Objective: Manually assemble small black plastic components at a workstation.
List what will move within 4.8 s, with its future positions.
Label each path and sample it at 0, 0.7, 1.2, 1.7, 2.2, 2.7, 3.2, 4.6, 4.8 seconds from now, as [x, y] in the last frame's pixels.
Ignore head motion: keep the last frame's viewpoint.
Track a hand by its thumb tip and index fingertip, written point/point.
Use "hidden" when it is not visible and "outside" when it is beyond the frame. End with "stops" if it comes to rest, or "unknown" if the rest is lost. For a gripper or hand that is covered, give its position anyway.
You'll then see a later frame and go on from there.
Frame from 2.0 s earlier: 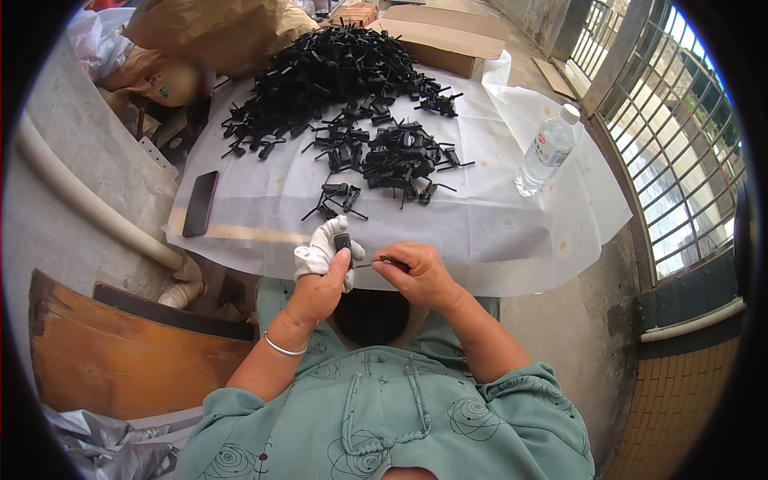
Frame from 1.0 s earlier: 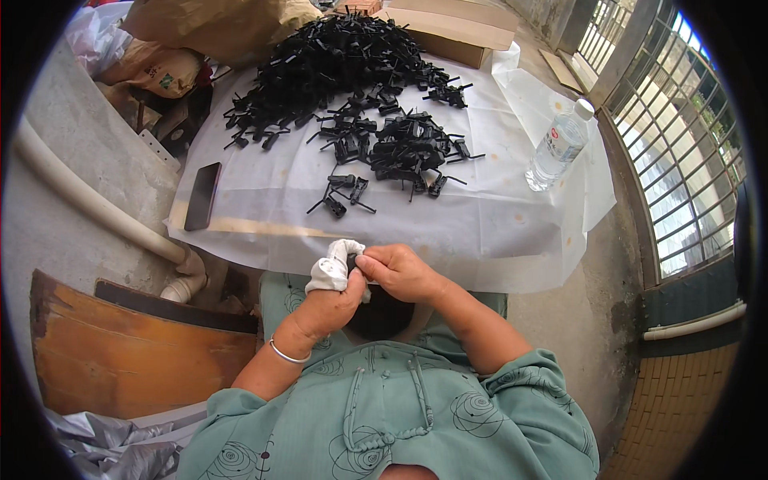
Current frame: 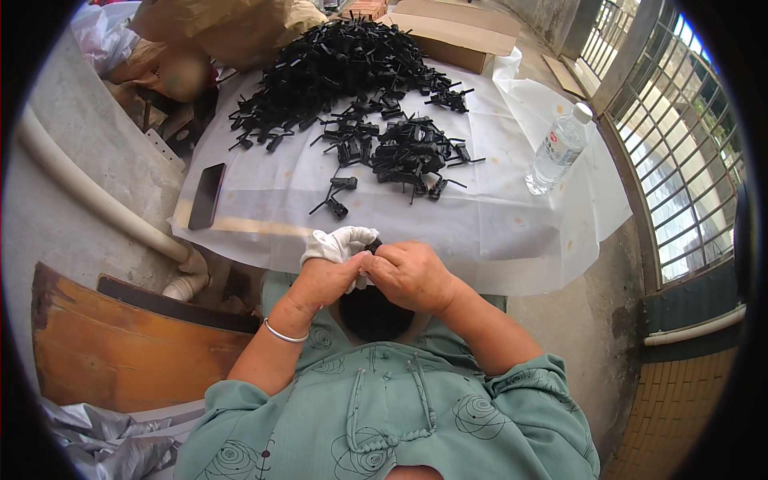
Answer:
black plastic component: [372, 247] [367, 250] [365, 254] [354, 246] [358, 256] [349, 264] hidden hidden hidden
black plastic component: [336, 208] [336, 208] [336, 208] [336, 208] [336, 208] [336, 208] [341, 238] [352, 238] [344, 233]
left hand: [369, 252]/[374, 236] [369, 259]/[367, 239] [364, 264]/[366, 244] [360, 256]/[355, 234] [364, 267]/[373, 247] [350, 272]/[353, 258] [331, 247]/[336, 222] [360, 251]/[356, 231] [352, 246]/[354, 226]
right hand: [371, 265]/[370, 260] [371, 255]/[377, 266] [368, 259]/[369, 271] [371, 262]/[372, 261] [373, 258]/[377, 256] [354, 263]/[365, 271] [351, 249]/[356, 231] [371, 247]/[372, 252] [378, 259]/[375, 247]

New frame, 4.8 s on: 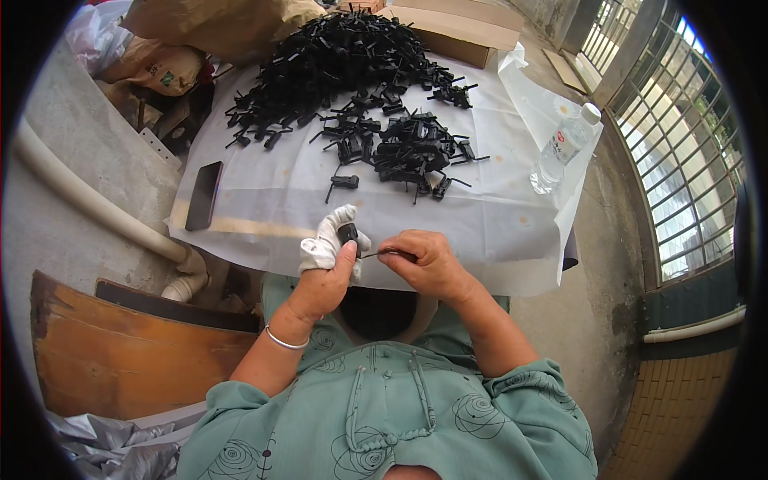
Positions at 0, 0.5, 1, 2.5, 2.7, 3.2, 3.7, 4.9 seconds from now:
black plastic component: [348, 235] [359, 250] [337, 249] hidden hidden hidden hidden hidden
black plastic component: [344, 181] [344, 181] [344, 181] [366, 244] [356, 238] [368, 252] [372, 258] hidden
left hand: [356, 247]/[358, 227] [366, 261]/[373, 240] [347, 259]/[349, 239] [367, 254]/[367, 235] [363, 248]/[359, 227] [371, 261]/[380, 241] [373, 265]/[378, 244] [372, 240]/[371, 223]
right hand: [382, 260]/[378, 247] [372, 256]/[381, 259] [348, 245]/[358, 257] [369, 245]/[372, 259] [377, 250]/[378, 256] [378, 252]/[386, 257] [385, 245]/[392, 254] [374, 223]/[381, 233]

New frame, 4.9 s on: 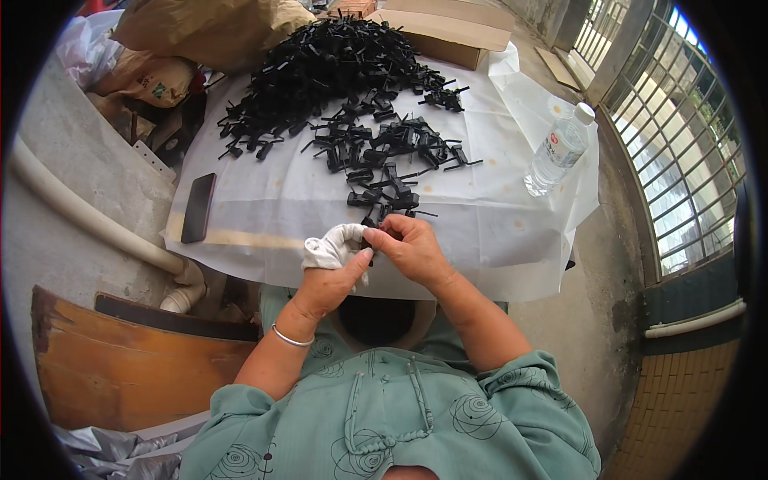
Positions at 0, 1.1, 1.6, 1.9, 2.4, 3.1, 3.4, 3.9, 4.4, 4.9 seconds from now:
black plastic component: [370, 238] [359, 264] [359, 273] hidden hidden hidden hidden hidden hidden hidden
black plastic component: hidden [372, 233] [372, 233] [372, 233] [374, 248] [363, 258] [365, 259] [365, 265] [366, 263] hidden
left hand: [365, 249]/[365, 232] [361, 268]/[366, 248] [364, 283]/[367, 266] [357, 269]/[355, 249] [369, 257]/[369, 241] [364, 262]/[364, 244] [368, 267]/[366, 246] [365, 268]/[372, 248] [369, 274]/[377, 258] [352, 254]/[362, 243]
right hand: [367, 232]/[375, 242] [374, 269]/[375, 259] [365, 272]/[371, 280] [399, 231]/[401, 226] [377, 257]/[383, 256] [368, 255]/[371, 268] [371, 259]/[373, 274] [381, 274]/[383, 268] [371, 268]/[377, 276] [410, 212]/[417, 200]

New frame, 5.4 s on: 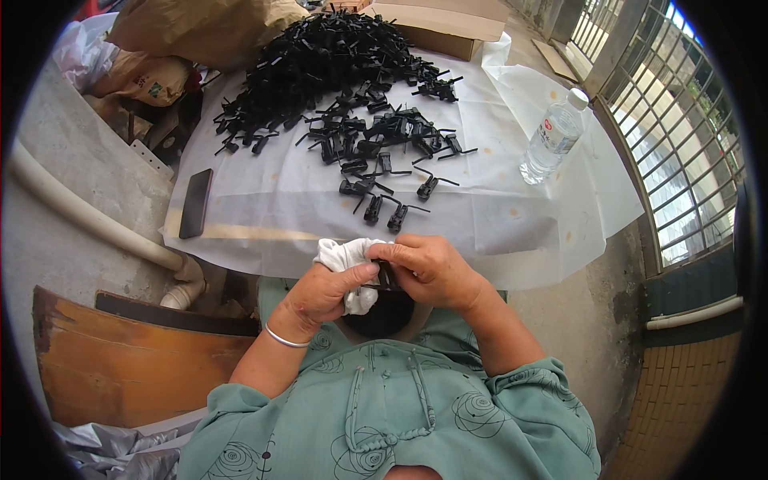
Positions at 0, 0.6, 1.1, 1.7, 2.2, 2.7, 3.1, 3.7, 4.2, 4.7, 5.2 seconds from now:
black plastic component: [384, 274] [372, 259] [365, 251] [363, 256] [362, 260] [363, 256] [371, 258] [356, 258] [361, 260] hidden hidden
black plastic component: [397, 217] [397, 217] [397, 217] [397, 217] [397, 217] [397, 217] [397, 217] [397, 217] [397, 217] [418, 215] [375, 267]
left hand: [372, 257]/[383, 248] [373, 269]/[376, 250] [368, 263]/[366, 238] [364, 264]/[373, 240] [364, 272]/[369, 249] [361, 264]/[361, 246] [365, 269]/[371, 249] [360, 265]/[363, 241] [361, 270]/[365, 249] [356, 261]/[363, 246] [374, 272]/[381, 251]
right hand: [395, 264]/[372, 247] [371, 250]/[384, 255] [370, 253]/[376, 268] [375, 265]/[380, 258] [368, 262]/[377, 271] [371, 260]/[375, 250] [369, 260]/[371, 256] [371, 262]/[372, 274] [368, 256]/[365, 269] [414, 230]/[432, 224] [383, 274]/[389, 259]

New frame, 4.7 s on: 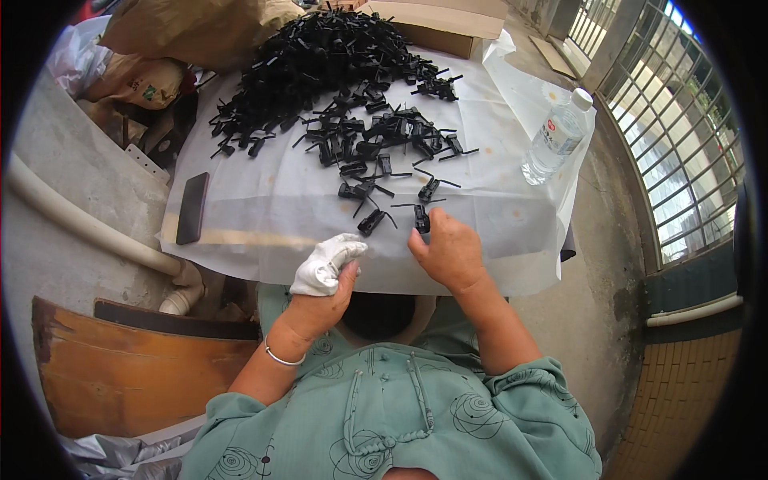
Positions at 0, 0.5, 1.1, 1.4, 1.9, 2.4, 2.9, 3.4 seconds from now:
black plastic component: [421, 220] [380, 273] [371, 262] [370, 265] [361, 268] [356, 269] hidden hidden
black plastic component: [371, 222] [371, 222] [371, 222] [371, 222] [371, 222] [371, 222] [378, 226] [391, 257]
left hand: [358, 265]/[364, 251] [376, 277]/[383, 256] [372, 274]/[371, 248] [372, 272]/[371, 248] [361, 276]/[370, 248] [360, 278]/[365, 259] [336, 258]/[337, 240] [362, 244]/[374, 238]
right hand: [415, 233]/[434, 227] [385, 279]/[392, 263] [378, 266]/[386, 272] [374, 264]/[381, 275] [376, 270]/[380, 261] [363, 272]/[371, 280] [382, 236]/[379, 220] [402, 233]/[393, 238]

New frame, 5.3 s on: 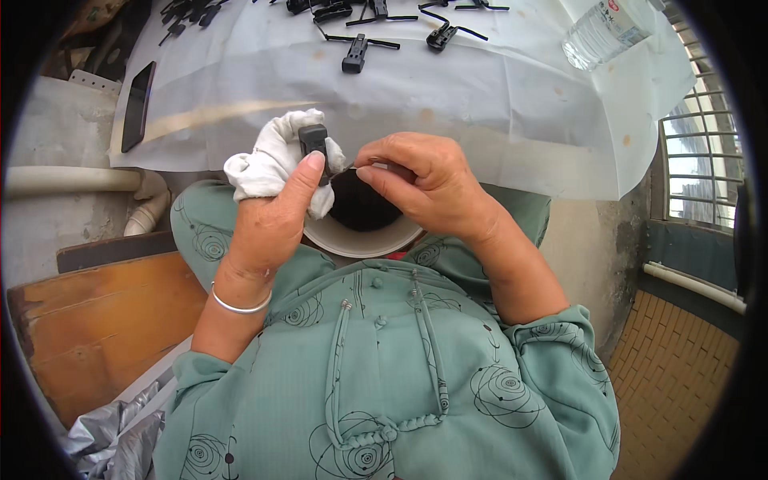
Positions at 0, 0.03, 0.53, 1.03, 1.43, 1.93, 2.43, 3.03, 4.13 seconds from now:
small trimming knife: [382, 167] [379, 162] [361, 174] hidden hidden hidden hidden hidden hidden
black plastic component: [314, 146] [312, 147] [311, 175] [311, 197] [319, 193] hidden hidden hidden hidden
left hand: [317, 148]/[313, 116] [314, 151]/[314, 119] [325, 201]/[343, 171] [326, 213]/[336, 185] [332, 212]/[330, 196] [305, 182]/[305, 173] [314, 187]/[316, 182] [332, 212]/[335, 202] [324, 133]/[334, 100]
right hand: [367, 175]/[362, 158] [367, 176]/[362, 159] [334, 199]/[351, 181] [338, 201]/[350, 209] [330, 199]/[339, 213] [353, 199]/[351, 184] [344, 268]/[341, 256] [345, 294]/[340, 286] [323, 159]/[319, 144]

